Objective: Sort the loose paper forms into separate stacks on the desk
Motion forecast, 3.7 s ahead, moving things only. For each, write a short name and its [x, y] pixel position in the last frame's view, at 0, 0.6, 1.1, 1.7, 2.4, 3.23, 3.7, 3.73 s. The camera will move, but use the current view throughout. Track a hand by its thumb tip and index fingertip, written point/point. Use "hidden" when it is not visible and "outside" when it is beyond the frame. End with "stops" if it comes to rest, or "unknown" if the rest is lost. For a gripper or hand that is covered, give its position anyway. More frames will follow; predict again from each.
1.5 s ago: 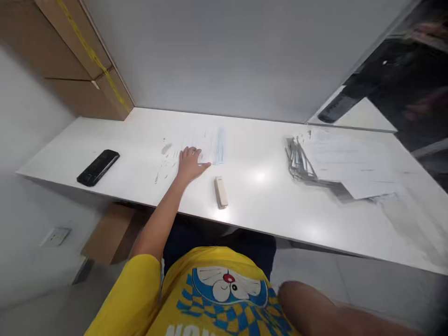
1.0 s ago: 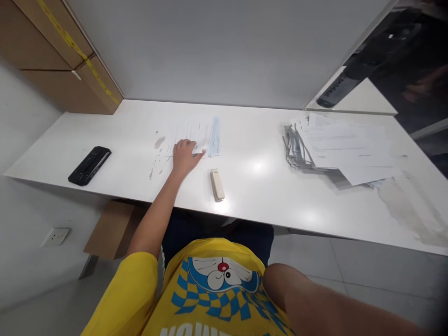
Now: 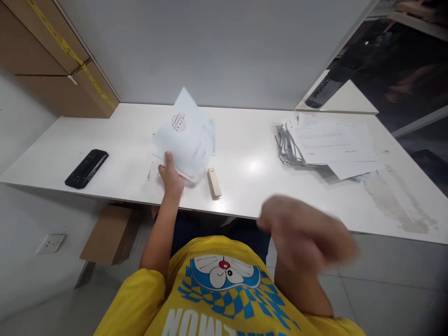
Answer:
white and pale blue forms with red stamp: [183, 138] [214, 180] [221, 182] [259, 194] [280, 190] [298, 214] [257, 224] [256, 224]
left hand: [166, 152]/[169, 147] [175, 173]/[182, 171] [186, 182]/[186, 181] [240, 220]/[257, 221] [236, 222]/[241, 214] [262, 228]/[264, 209] [223, 224]/[218, 202] [221, 222]/[212, 201]
right hand: [260, 214]/[253, 205] [242, 177]/[242, 176] [249, 185]/[242, 186] [290, 177]/[270, 173] [293, 191]/[295, 190] [309, 201]/[312, 198] [282, 209]/[278, 199] [280, 209]/[275, 199]

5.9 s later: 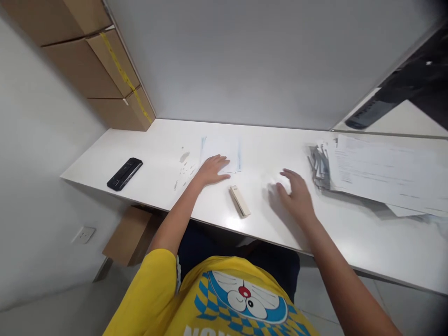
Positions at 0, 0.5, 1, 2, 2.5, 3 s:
white printed letter sheets: [220, 153] [211, 148] [230, 152] [231, 156] [276, 241] [287, 222]
left hand: [227, 172]/[228, 163] [224, 169]/[218, 156] [217, 154]/[214, 149] [194, 148]/[200, 155] [220, 155]/[222, 162] [251, 222]/[259, 209]

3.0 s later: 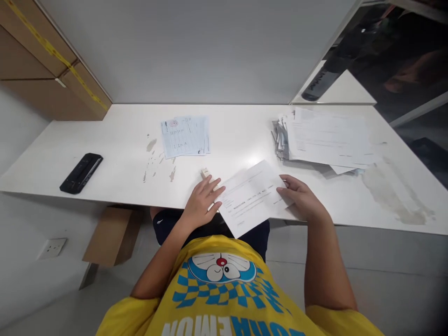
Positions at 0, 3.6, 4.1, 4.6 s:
cream stapler: [208, 181] [200, 190] stops
left hand: [220, 204]/[227, 191] [224, 208]/[226, 197] [223, 206]/[228, 198] [180, 188]/[171, 172]

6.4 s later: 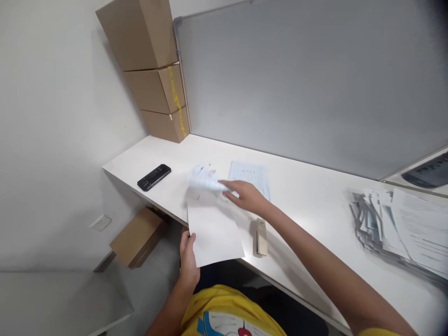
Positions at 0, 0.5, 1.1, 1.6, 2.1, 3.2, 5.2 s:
pale blue stamped form with white sheet: [214, 224] [204, 244] [212, 234] [219, 237] [230, 249] [323, 304] outside
left hand: [197, 234]/[196, 236] [187, 250]/[186, 237] [213, 245]/[209, 227] [190, 221]/[179, 206] [185, 236]/[185, 229] [259, 257]/[261, 252] [246, 191]/[244, 191]
right hand: [226, 198]/[218, 188] [233, 249]/[228, 222] [238, 254]/[242, 230] [240, 246]/[237, 235] [257, 270]/[254, 249] [358, 307]/[354, 282] unknown

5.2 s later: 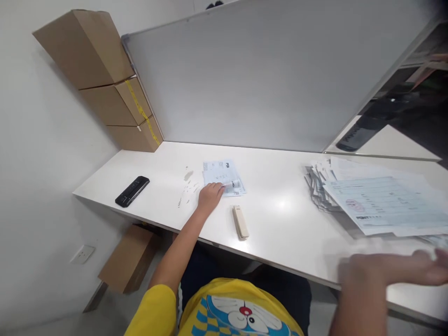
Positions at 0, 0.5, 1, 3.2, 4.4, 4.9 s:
pale blue stamped PONY forms: [223, 177] [226, 180] [225, 177] [232, 180] [229, 180] [261, 269]
left hand: [223, 187]/[221, 187] [219, 185]/[216, 182] [215, 194]/[223, 182] unknown

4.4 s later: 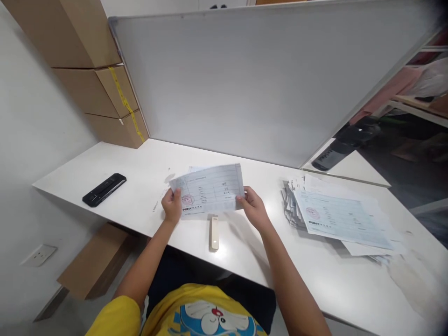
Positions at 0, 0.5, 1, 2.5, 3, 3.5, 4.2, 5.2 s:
pale blue stamped PONY forms: [208, 189] [230, 284] [240, 297] hidden hidden [341, 225] stops
pale blue stamped form: hidden [207, 191] [207, 191] [207, 191] [207, 191] [207, 191] [216, 197] [258, 201]
left hand: [176, 189]/[177, 185] [183, 203]/[183, 195] [208, 251]/[210, 232] [211, 224]/[215, 209] [211, 214]/[207, 202] [210, 214]/[207, 201] [212, 215]/[215, 203] [216, 212]/[205, 215]
right hand: [238, 197]/[237, 192] [264, 295]/[261, 279] [275, 307]/[271, 290] unknown

